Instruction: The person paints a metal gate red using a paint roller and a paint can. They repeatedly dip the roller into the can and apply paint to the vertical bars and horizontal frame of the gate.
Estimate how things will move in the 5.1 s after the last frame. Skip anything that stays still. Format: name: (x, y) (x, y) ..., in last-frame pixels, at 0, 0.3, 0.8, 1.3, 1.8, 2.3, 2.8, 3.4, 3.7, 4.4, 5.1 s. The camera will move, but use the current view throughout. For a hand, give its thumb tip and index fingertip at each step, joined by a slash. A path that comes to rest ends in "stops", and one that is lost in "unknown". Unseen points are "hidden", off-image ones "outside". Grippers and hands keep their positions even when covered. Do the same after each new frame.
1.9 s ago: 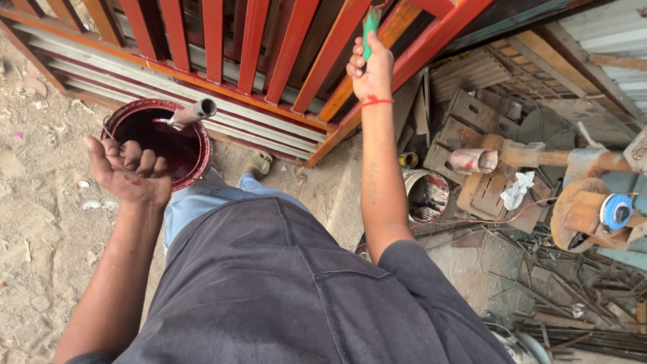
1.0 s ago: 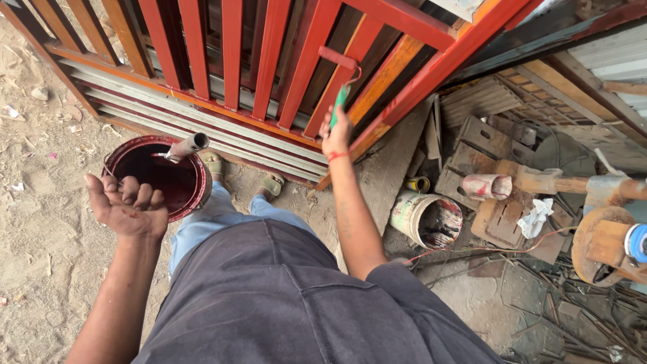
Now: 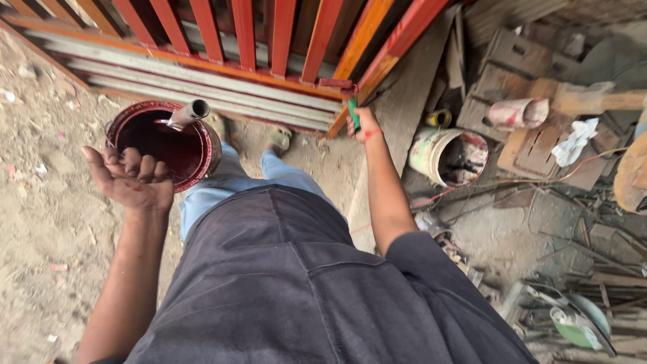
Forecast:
paint roller with green handle: (351, 98) (355, 95) (353, 92) (364, 88) (326, 81) (184, 137) (166, 123) (145, 132) (186, 141) (201, 114) (194, 108)
can of red paint: (163, 145) (179, 144) (180, 144) (179, 133) (167, 137) (154, 122) (138, 132) (114, 131) (97, 129) (100, 120) (103, 112)
left hand: (80, 153)/(115, 160) (96, 166)/(130, 176) (103, 157)/(139, 173) (97, 142)/(132, 156) (117, 118)/(134, 140) (93, 107)/(130, 125) (82, 123)/(117, 127) (43, 130)/(83, 130) (26, 130)/(73, 129) (25, 119)/(58, 109) (27, 117)/(63, 111)
right hand: (351, 105)/(345, 114) (347, 98)/(348, 106) (353, 88)/(353, 94) (362, 96)/(359, 106) (337, 112)/(332, 115) (208, 145)/(213, 125) (169, 130)/(164, 122) (176, 143)/(177, 128) (222, 149)/(232, 143) (216, 140)/(236, 134) (209, 132)/(231, 132)

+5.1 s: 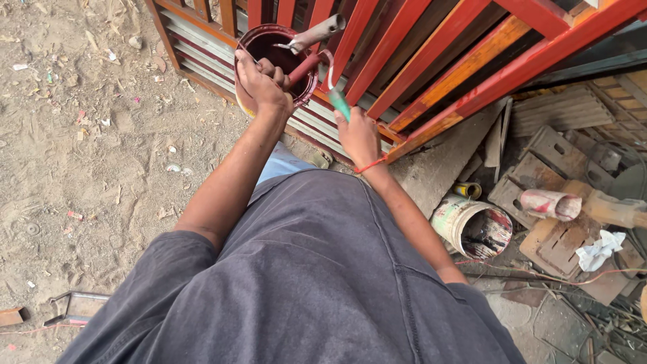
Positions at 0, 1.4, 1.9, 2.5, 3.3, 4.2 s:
paint roller with green handle: (333, 91) (417, 144) (426, 142) (447, 125) (410, 140) (476, 85)
can of red paint: (276, 69) (278, 100) (274, 105) (278, 108) (241, 98) (243, 102)
left hand: (232, 52)/(250, 58) (233, 80)/(248, 90) (216, 96)/(235, 111) (223, 92)/(241, 101) (183, 88)/(199, 97) (183, 87)/(203, 93)
right hand: (337, 112)/(347, 119) (414, 146)/(410, 155) (424, 142)/(420, 152) (444, 131)/(438, 141) (413, 137)/(406, 146) (472, 97)/(459, 106)

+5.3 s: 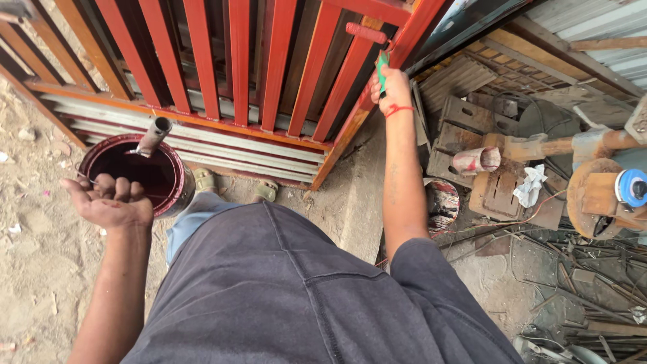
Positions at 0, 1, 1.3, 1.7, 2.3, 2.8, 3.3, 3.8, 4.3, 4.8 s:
paint roller with green handle: (382, 57) (376, 74) (381, 65) (376, 74) (361, 66) (278, 68) (174, 72) (148, 107) (170, 119) (178, 100)
can of red paint: (134, 176) (119, 183) (121, 173) (125, 174) (135, 188) (79, 233) outside outside outside outside
left hand: (54, 184)/(84, 183) (41, 186)/(71, 183) (42, 185)/(74, 184) (46, 181)/(77, 181) (60, 207)/(89, 205) (1, 257)/(38, 251) outside outside outside outside
right hand: (384, 64)/(380, 73) (376, 88)/(366, 94) (376, 87)/(367, 92) (374, 92)/(365, 98) (356, 89)/(350, 96) (287, 87)/(283, 95) (178, 82)/(176, 94) (146, 109)/(148, 114) (161, 111)/(163, 117) (177, 97)/(178, 104)

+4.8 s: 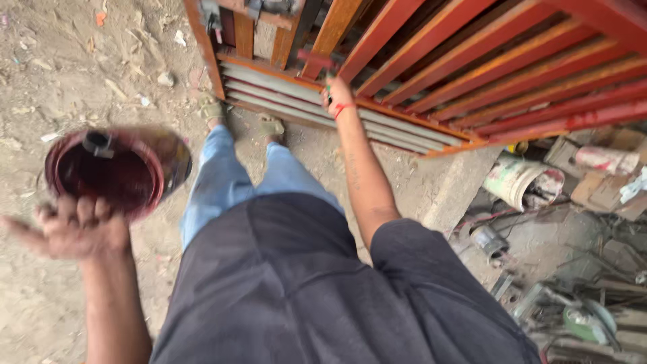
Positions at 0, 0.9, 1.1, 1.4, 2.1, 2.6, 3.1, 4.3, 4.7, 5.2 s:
paint roller with green handle: (328, 75) (325, 91) (321, 77) (328, 45) outside (305, 49) (307, 47) outside (345, 21) (373, 17)
can of red paint: (114, 174) (84, 170) (93, 167) (98, 159) (93, 179) (67, 189) (50, 194) (68, 201) (72, 189) (59, 178)
left hand: (2, 231)/(49, 221) outside/(17, 216) outside/(30, 209) outside/(31, 206) outside/(34, 215) outside outside outside outside outside
right hand: (327, 71)/(327, 79) (324, 87)/(325, 92) (323, 77)/(323, 82) (329, 56)/(328, 60) outside (297, 71)/(296, 75) (304, 51)/(303, 61) (370, 39)/(369, 25) (334, 50)/(339, 47) (360, 46)/(377, 30)

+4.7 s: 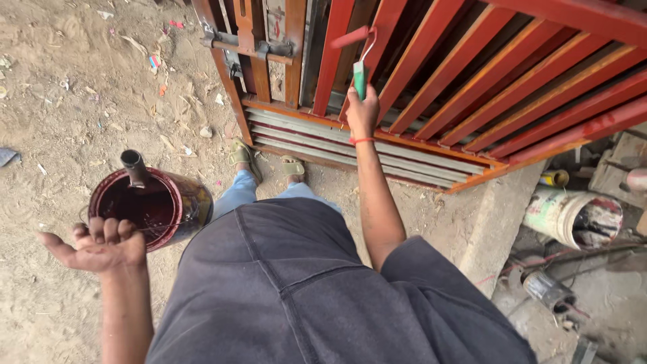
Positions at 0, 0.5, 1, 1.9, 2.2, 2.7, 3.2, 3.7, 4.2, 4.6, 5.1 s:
paint roller with green handle: (359, 65) (380, 56) (369, 50) (352, 62) (386, 40) (410, 21) (440, 30) (459, 71) (526, 5) outside outside
can of red paint: (145, 208) (136, 199) (151, 198) (155, 195) (159, 191) (176, 164) (176, 127) (194, 127) (199, 134) (199, 176) (195, 214)
left hand: (36, 245)/(81, 236) (13, 242)/(65, 234) (28, 238)/(79, 233) (43, 221)/(89, 219) (59, 218)/(102, 218) (91, 173)/(127, 179) (94, 131)/(129, 141) (122, 130)/(152, 138) (143, 143)/(169, 152) (140, 198)/(168, 198) (159, 239)/(176, 233)
right hand: (352, 88)/(357, 86) (371, 80)/(385, 65) (368, 78)/(374, 67) (353, 91)/(365, 72) (371, 68)/(374, 62) (406, 45)/(397, 41) (434, 55)/(428, 54) (444, 96)/(458, 89) (575, 26)/(556, 2) outside outside

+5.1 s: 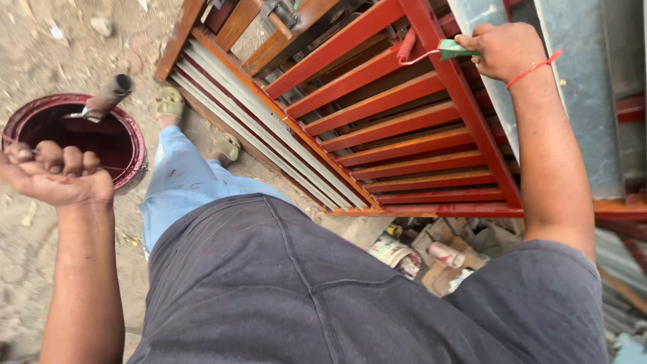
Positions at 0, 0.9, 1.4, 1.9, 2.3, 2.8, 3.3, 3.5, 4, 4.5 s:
paint roller with green handle: (440, 50) (357, 90) (423, 97) (347, 118) (364, 121) (352, 130) (330, 127) (349, 122) (403, 101) (351, 126)
can of red paint: (74, 145) (195, 115) (181, 127) (194, 121) (188, 129) (189, 127) (191, 127) (188, 124) (184, 129) (188, 138)
left hand: outside/(29, 158) (192, 100)/(195, 118) (185, 111)/(188, 126) (182, 111)/(186, 128) (181, 113)/(186, 131) (186, 120)/(189, 136) (185, 122)/(188, 137) (185, 115)/(187, 133) (166, 109)/(173, 130) (161, 130)/(171, 149)
right hand: (469, 60)/(457, 48) (382, 93)/(376, 85) (451, 107)/(440, 94) (365, 122)/(363, 117) (380, 122)/(378, 118) (367, 131)/(368, 129) (339, 130)/(342, 127) (362, 124)/(362, 121) (431, 108)/(416, 95) (361, 132)/(359, 127)

